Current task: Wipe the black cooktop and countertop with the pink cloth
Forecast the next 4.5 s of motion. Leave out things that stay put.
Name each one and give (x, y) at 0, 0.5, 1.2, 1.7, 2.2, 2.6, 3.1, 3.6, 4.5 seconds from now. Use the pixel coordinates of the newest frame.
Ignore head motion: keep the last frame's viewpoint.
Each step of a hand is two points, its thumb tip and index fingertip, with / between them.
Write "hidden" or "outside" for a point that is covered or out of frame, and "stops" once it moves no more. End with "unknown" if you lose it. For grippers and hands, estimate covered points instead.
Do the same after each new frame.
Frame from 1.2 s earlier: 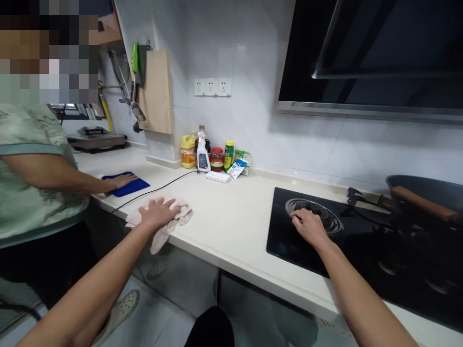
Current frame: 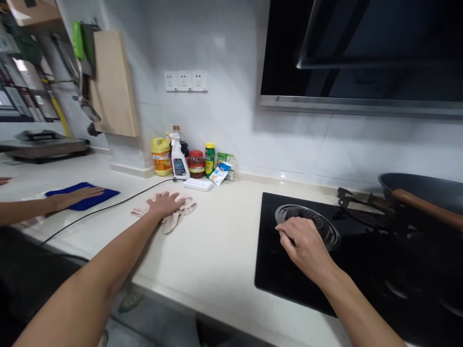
pink cloth: (168, 209) (219, 212) (263, 195) (264, 216) (276, 267) (313, 280) (253, 275) (178, 267) (295, 294)
left hand: (185, 198)/(179, 194) (233, 208)/(232, 199) (276, 194)/(273, 189) (283, 217)/(282, 209) (309, 290)/(308, 264) (367, 322)/(357, 274) (272, 295)/(281, 269) (200, 271)/(206, 250) (336, 320)/(332, 276)
right hand: (283, 231)/(276, 231) (274, 240)/(266, 242) (268, 243)/(265, 243) (321, 210)/(311, 207) (324, 212)/(316, 209) (324, 215)/(316, 214) (319, 218)/(311, 217) (318, 215)/(310, 212) outside

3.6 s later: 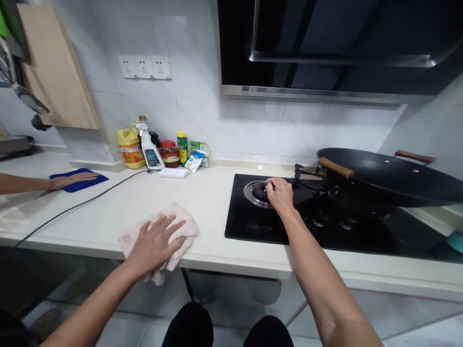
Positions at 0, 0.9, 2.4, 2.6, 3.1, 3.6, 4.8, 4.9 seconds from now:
pink cloth: (161, 239) (253, 239) (357, 256) (396, 261) (301, 252) (279, 217) (282, 183) (268, 178)
left hand: (180, 239)/(184, 224) (277, 247)/(278, 223) (224, 197)/(226, 195) (223, 202)/(226, 200) (228, 205)/(232, 205) (227, 207)/(232, 208) (230, 216)/(228, 220) (228, 212)/(227, 217)
right hand: (270, 184)/(265, 183) (355, 268)/(345, 263) (363, 256)/(361, 241) (396, 250)/(406, 235) (301, 250)/(301, 240) (274, 210)/(278, 205) (276, 182)/(280, 180) (267, 180)/(270, 177)

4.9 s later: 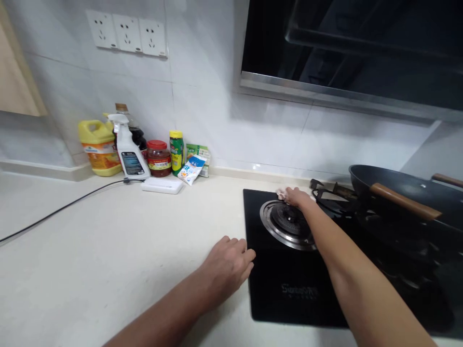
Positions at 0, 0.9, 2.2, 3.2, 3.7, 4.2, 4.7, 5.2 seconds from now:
pink cloth: (285, 196) (262, 270) outside (450, 334) (360, 311) (342, 285) (336, 227) (330, 247)
left hand: (250, 260)/(247, 266) (224, 227)/(225, 226) (233, 235)/(229, 231) (235, 238)/(229, 234) (236, 239)/(231, 236) (236, 240)/(231, 236) (236, 241)/(231, 240) (237, 242)/(233, 241)
right hand: (284, 199)/(287, 194) (278, 295)/(261, 269) outside (424, 310)/(421, 297) (333, 291)/(333, 273) (330, 265)/(322, 250) (325, 217)/(323, 208) (314, 238)/(319, 232)

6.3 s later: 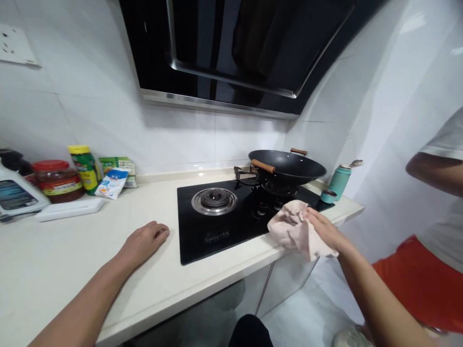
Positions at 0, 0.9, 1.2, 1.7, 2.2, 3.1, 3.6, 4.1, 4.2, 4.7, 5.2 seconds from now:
pink cloth: (298, 229) (286, 223) (278, 226) (197, 254) (198, 256) (321, 208) (287, 227) (218, 255) (204, 264) (208, 236) (213, 239)
left hand: (168, 231)/(168, 233) (169, 232)/(168, 234) (173, 232)/(172, 234) (176, 232)/(175, 232) (170, 260)/(166, 244) (172, 268)/(169, 260) (174, 268)/(170, 258) (170, 262)/(167, 250) (163, 259)/(163, 248) (151, 256)/(157, 252) (228, 245)/(218, 223)
right hand: (301, 212)/(296, 218) (281, 226)/(282, 215) (274, 232)/(272, 219) (191, 265)/(191, 247) (194, 263)/(196, 247) (318, 200)/(319, 195) (278, 226)/(282, 217) (200, 264)/(207, 248) (183, 275)/(192, 257) (232, 215)/(230, 209) (282, 216)/(277, 215)

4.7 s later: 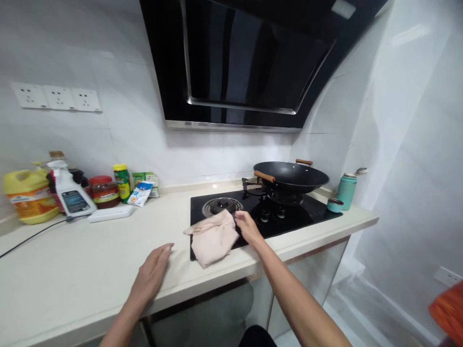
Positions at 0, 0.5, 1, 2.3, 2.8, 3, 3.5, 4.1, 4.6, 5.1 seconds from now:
pink cloth: (213, 237) (218, 240) (246, 218) hidden hidden hidden (227, 242) (260, 254) (181, 282) (77, 309)
left hand: (168, 249)/(172, 248) (230, 245)/(223, 227) (251, 215)/(253, 211) unknown
right hand: (234, 219)/(234, 214) (284, 222)/(280, 222) (286, 223)/(284, 226) (288, 228)/(289, 229) stops

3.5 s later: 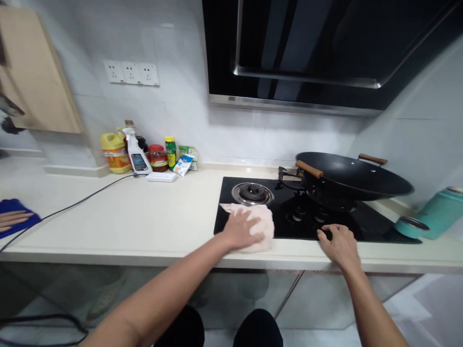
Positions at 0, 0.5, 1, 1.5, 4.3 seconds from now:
pink cloth: (250, 227) (283, 249) (203, 248) (134, 238) (212, 184)
left hand: (265, 236)/(260, 219) (287, 274)/(288, 252) (210, 264)/(210, 242) (150, 233)/(145, 220) (219, 185)/(217, 180)

